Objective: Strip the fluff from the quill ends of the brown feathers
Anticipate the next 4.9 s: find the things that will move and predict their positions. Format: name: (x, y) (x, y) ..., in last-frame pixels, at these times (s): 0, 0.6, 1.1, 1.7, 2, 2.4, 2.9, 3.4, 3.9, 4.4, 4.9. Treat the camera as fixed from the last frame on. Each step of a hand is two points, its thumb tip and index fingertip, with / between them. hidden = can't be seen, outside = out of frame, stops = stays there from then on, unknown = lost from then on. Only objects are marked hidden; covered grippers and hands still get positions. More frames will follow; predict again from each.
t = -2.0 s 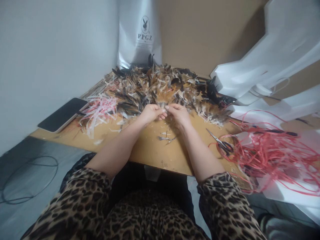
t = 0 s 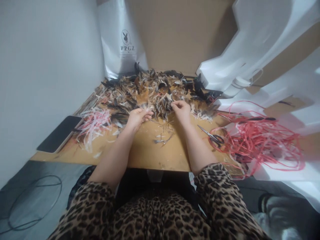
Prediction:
bunch of brown feathers: (143, 98) (143, 98) (144, 98) (147, 100) (149, 101) (152, 102) (150, 102) (153, 104) stops
left hand: (150, 109)/(150, 112) (148, 108)/(149, 111) (150, 109)/(150, 112) (152, 112)/(153, 112) (155, 114)/(155, 115) (156, 115)/(157, 118) (156, 114)/(156, 115) (158, 115)/(157, 118) (159, 118)/(159, 121) (160, 118)/(159, 120) (159, 116)/(158, 120)
right hand: (172, 105)/(171, 105) (164, 97)/(160, 96) (164, 98)/(166, 102) (166, 107)/(165, 108) (163, 109)/(162, 110) (159, 112)/(158, 112) stops

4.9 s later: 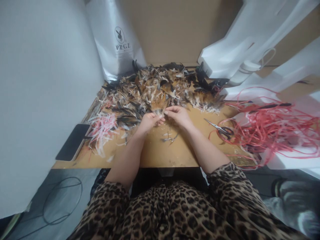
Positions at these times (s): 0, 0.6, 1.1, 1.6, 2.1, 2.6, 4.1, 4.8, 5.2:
bunch of brown feathers: (158, 104) (162, 103) (167, 110) (169, 108) (148, 96) (146, 95) (154, 101) (157, 103) (157, 104)
left hand: (164, 115)/(163, 119) (164, 116)/(164, 121) (162, 120)/(164, 122) (165, 118)/(165, 122) (152, 107)/(154, 110) (152, 107)/(153, 109) (159, 112)/(160, 113) (162, 114)/(162, 115) (163, 116)/(163, 118)
right hand: (164, 112)/(165, 111) (163, 115)/(165, 114) (161, 116)/(163, 116) (163, 115)/(165, 117) (169, 113)/(168, 114) (165, 119)/(163, 119) (162, 117)/(164, 117) (163, 114)/(164, 113) (162, 115)/(163, 114)

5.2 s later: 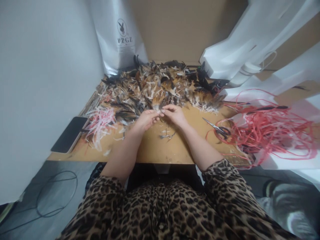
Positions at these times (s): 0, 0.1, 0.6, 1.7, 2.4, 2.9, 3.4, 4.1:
bunch of brown feathers: (157, 99) (157, 99) (159, 100) (149, 96) (156, 100) (147, 95) (155, 98) (159, 99)
left hand: (162, 112)/(162, 114) (162, 111)/(162, 115) (163, 111)/(162, 115) (156, 106)/(155, 110) (160, 110)/(160, 114) (155, 106)/(154, 107) (160, 108)/(160, 112) (164, 111)/(163, 115)
right hand: (161, 111)/(162, 110) (161, 110)/(163, 110) (162, 109)/(165, 111) (155, 116)/(158, 116) (163, 107)/(165, 107) (166, 105)/(168, 106) (162, 108)/(163, 108) (163, 111)/(166, 108)

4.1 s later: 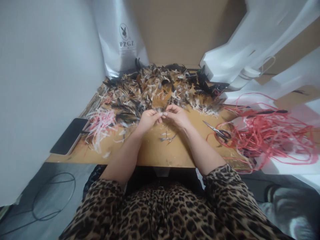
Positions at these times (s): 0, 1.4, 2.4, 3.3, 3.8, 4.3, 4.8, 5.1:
bunch of brown feathers: (160, 102) (163, 105) (159, 101) (139, 95) (154, 100) (156, 103) (154, 99) (158, 100)
left hand: (164, 113)/(164, 118) (165, 116)/(162, 121) (160, 112)/(160, 116) (149, 104)/(150, 105) (159, 112)/(160, 111) (159, 114)/(162, 114) (160, 111)/(160, 113) (163, 112)/(161, 115)

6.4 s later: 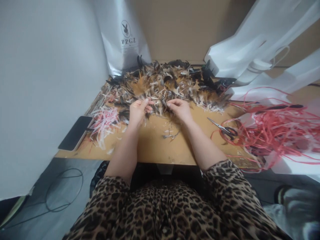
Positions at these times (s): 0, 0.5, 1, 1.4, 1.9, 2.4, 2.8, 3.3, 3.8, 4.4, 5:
bunch of brown feathers: (141, 87) (140, 87) (146, 91) (157, 97) (159, 99) (163, 99) (162, 98) (144, 90) (147, 92) (154, 97) (150, 94)
left hand: (149, 98)/(150, 100) (149, 98)/(150, 100) (154, 102)/(154, 104) (162, 108)/(162, 110) (164, 110)/(164, 113) (166, 111)/(165, 115) (166, 110)/(164, 114) (154, 101)/(154, 103) (156, 102)/(157, 104) (160, 109)/(160, 112) (155, 106)/(156, 106)
right hand: (167, 104)/(167, 104) (161, 112)/(162, 113) (163, 108)/(165, 111) (163, 105)/(163, 106) (162, 106)/(163, 108) (162, 108)/(165, 111) (167, 104)/(167, 105) (180, 97)/(179, 96) (176, 100)/(175, 101) (168, 109)/(165, 110) (168, 110)/(166, 111)

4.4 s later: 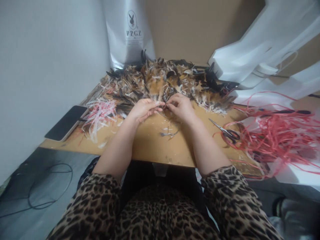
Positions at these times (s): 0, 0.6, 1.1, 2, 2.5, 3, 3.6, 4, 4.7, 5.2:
bunch of brown feathers: (156, 89) (151, 85) (148, 85) (150, 86) (155, 87) (156, 89) (162, 95) (164, 94) stops
left hand: (161, 102)/(160, 106) (155, 99)/(157, 100) (154, 99)/(155, 98) (156, 99)/(157, 99) (159, 101)/(157, 104) (161, 102)/(158, 106) (162, 111)/(158, 114) (164, 121)/(161, 125) (167, 106)/(163, 111) (163, 105)/(162, 108)
right hand: (169, 104)/(166, 105) (169, 106)/(167, 107) (173, 101)/(170, 97) (167, 99)/(168, 98) (166, 99)/(167, 101) (163, 103)/(165, 105) (160, 109)/(162, 112) (160, 114)/(162, 117) (166, 106)/(167, 108) (166, 107)/(166, 109)

